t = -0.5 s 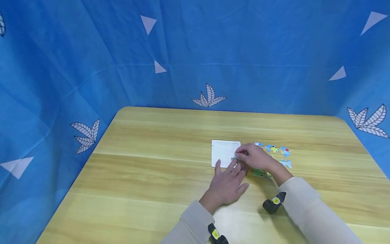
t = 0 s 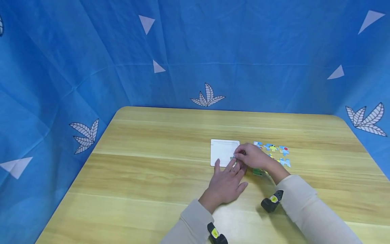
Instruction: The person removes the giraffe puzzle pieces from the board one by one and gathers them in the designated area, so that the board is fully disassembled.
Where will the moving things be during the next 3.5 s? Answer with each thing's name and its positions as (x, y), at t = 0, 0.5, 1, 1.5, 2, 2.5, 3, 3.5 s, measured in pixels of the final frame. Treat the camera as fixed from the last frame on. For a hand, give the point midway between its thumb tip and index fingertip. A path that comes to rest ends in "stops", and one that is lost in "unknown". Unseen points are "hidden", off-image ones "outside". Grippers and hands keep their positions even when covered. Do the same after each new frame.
green corner puzzle piece: (234, 160) (234, 160) (234, 160) (234, 160) (242, 153) (280, 163) (288, 175) (290, 174)
right hand: (236, 154) (236, 154) (236, 155) (237, 153) (245, 146) (277, 155) (285, 167) (288, 166)

